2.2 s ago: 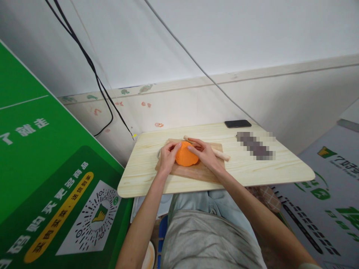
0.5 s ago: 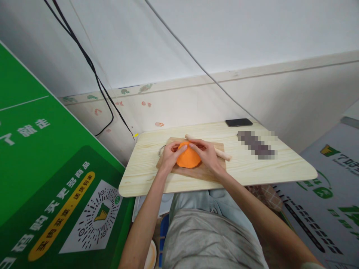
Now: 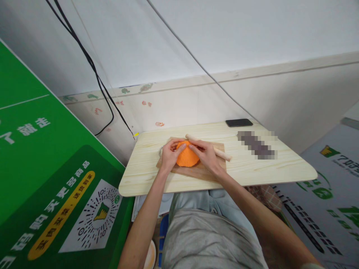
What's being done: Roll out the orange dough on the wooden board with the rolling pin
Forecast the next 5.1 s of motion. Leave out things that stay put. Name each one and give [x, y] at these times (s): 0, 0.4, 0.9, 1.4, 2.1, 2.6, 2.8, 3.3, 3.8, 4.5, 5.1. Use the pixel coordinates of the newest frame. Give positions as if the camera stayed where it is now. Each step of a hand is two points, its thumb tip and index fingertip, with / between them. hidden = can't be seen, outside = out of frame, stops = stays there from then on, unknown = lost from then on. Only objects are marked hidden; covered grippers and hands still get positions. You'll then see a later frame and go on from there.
orange dough: [187, 154] [187, 156] [189, 156] [188, 154] [184, 149] [185, 150] [184, 147] [185, 151] [185, 156] [186, 155] [185, 141]
left hand: [186, 144]/[184, 141] [187, 145]/[185, 143] [188, 145]/[187, 143] [184, 143]/[183, 145] [179, 139]/[178, 140] [184, 142]/[179, 138] [182, 141]/[176, 138] [182, 143]/[176, 139] [186, 146]/[183, 144] [180, 140]/[180, 147] [181, 141]/[174, 142]
right hand: [189, 145]/[186, 142] [188, 146]/[186, 147] [189, 146]/[188, 144] [192, 143]/[190, 141] [189, 146]/[189, 135] [189, 144]/[190, 140] [189, 144]/[190, 143] [190, 144]/[192, 149] [189, 145]/[189, 148] [190, 142]/[188, 145] [193, 140]/[192, 138]

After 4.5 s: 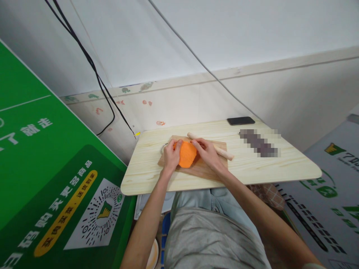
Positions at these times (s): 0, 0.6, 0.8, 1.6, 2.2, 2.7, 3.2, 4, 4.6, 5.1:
orange dough: [187, 154] [186, 140] [185, 146] [189, 154] [189, 155] [190, 157] [190, 151] [192, 153] stops
left hand: [181, 139]/[181, 146] [182, 140]/[175, 141] [179, 138]/[175, 139] [186, 141]/[184, 142] [186, 142]/[186, 145] [188, 142]/[188, 146] [185, 140]/[183, 142] [187, 142]/[188, 146] [191, 145]/[187, 149] [187, 144]/[188, 150]
right hand: [191, 141]/[189, 144] [194, 139]/[194, 137] [192, 142]/[192, 142] [189, 145]/[186, 142] [189, 145]/[187, 144] [188, 145]/[188, 146] [190, 144]/[189, 139] [193, 141]/[190, 143] [191, 144]/[190, 147] [205, 145]/[204, 140]

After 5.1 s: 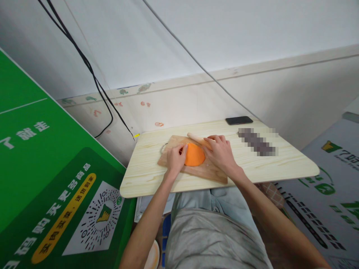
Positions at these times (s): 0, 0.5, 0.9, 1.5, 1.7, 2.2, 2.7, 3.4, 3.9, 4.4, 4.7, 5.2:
wooden rolling pin: [210, 146] [206, 144] [188, 152] [193, 152] [194, 155] [195, 164] [194, 153] [193, 147] [194, 155] [196, 161] [194, 159] [192, 148]
left hand: [186, 145]/[187, 150] [182, 152]/[180, 150] [173, 144]/[171, 140] [184, 144]/[181, 138] [183, 147]/[182, 142] [183, 160]/[181, 150] [184, 144]/[180, 137] [181, 135]/[180, 133] [185, 146]/[182, 138] [187, 159]/[181, 147] [186, 157]/[181, 145] [181, 138]/[177, 134]
right hand: [204, 145]/[202, 141] [209, 144]/[206, 141] [202, 151]/[196, 147] [203, 143]/[204, 134] [205, 147]/[206, 139] [208, 162]/[208, 149] [204, 144]/[204, 136] [203, 137]/[203, 129] [206, 147]/[206, 136] [207, 157]/[207, 146] [207, 154]/[205, 144] [198, 137]/[197, 130]

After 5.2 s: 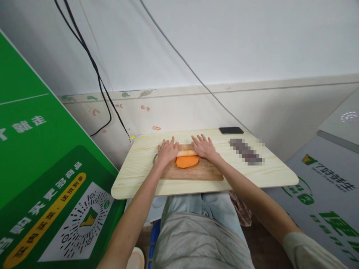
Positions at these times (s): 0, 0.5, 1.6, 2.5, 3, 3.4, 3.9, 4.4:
wooden rolling pin: [187, 153] [187, 158] [188, 163] [187, 155] [187, 160] [188, 163] [199, 152] [200, 152]
left hand: [177, 143]/[173, 138] [179, 151]/[176, 144] [179, 159]/[176, 149] [180, 145]/[178, 140] [180, 153]/[175, 145] [181, 157]/[176, 145] [177, 156]/[173, 151] [195, 168]/[189, 148]
right hand: [194, 143]/[193, 136] [195, 149]/[194, 143] [197, 159]/[198, 148] [194, 146]/[195, 138] [196, 155]/[199, 145] [196, 163]/[197, 153] [206, 158]/[202, 151] [208, 158]/[205, 151]

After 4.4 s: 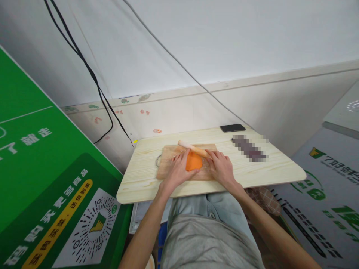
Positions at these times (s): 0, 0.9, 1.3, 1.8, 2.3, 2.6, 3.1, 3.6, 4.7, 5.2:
wooden rolling pin: [201, 152] [190, 157] [191, 154] [192, 151] [192, 154] [193, 158] [194, 166] [194, 164] [193, 156] [195, 166]
left hand: [197, 169]/[190, 149] [179, 147]/[179, 144] [185, 142]/[182, 140] [183, 139]/[182, 140] [183, 143]/[181, 143] [182, 149]/[178, 144] [183, 164]/[180, 155] [183, 159]/[180, 151] [181, 148]/[176, 142] [183, 164]/[178, 154]
right hand: [209, 158]/[206, 151] [199, 153]/[196, 151] [200, 146]/[199, 138] [199, 139]/[199, 135] [200, 143]/[199, 137] [202, 151]/[204, 143] [204, 166]/[205, 153] [203, 160]/[202, 150] [201, 147]/[202, 138] [205, 164]/[206, 151]

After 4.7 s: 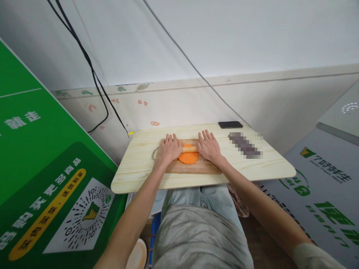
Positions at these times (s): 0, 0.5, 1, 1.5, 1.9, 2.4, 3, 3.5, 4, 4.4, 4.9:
wooden rolling pin: [190, 149] [191, 159] [191, 160] [190, 150] [188, 149] [198, 139] [196, 140] [197, 140] [188, 143] [187, 150] [187, 150]
left hand: [178, 141]/[174, 135] [180, 157]/[175, 147] [179, 161]/[175, 150] [179, 142]/[176, 136] [176, 138]/[175, 135] [180, 142]/[179, 138] [192, 164]/[193, 143] [193, 160]/[189, 141] [169, 138]/[169, 138] [175, 144]/[176, 140] [179, 139]/[179, 136]
right hand: [198, 141]/[200, 133] [202, 158]/[203, 145] [202, 162]/[203, 149] [198, 143]/[198, 137] [197, 140]/[200, 146] [208, 133]/[207, 141] [207, 134]/[206, 141] [208, 134]/[207, 142] [202, 137]/[203, 144] [198, 142]/[197, 142] [196, 143]/[194, 133]

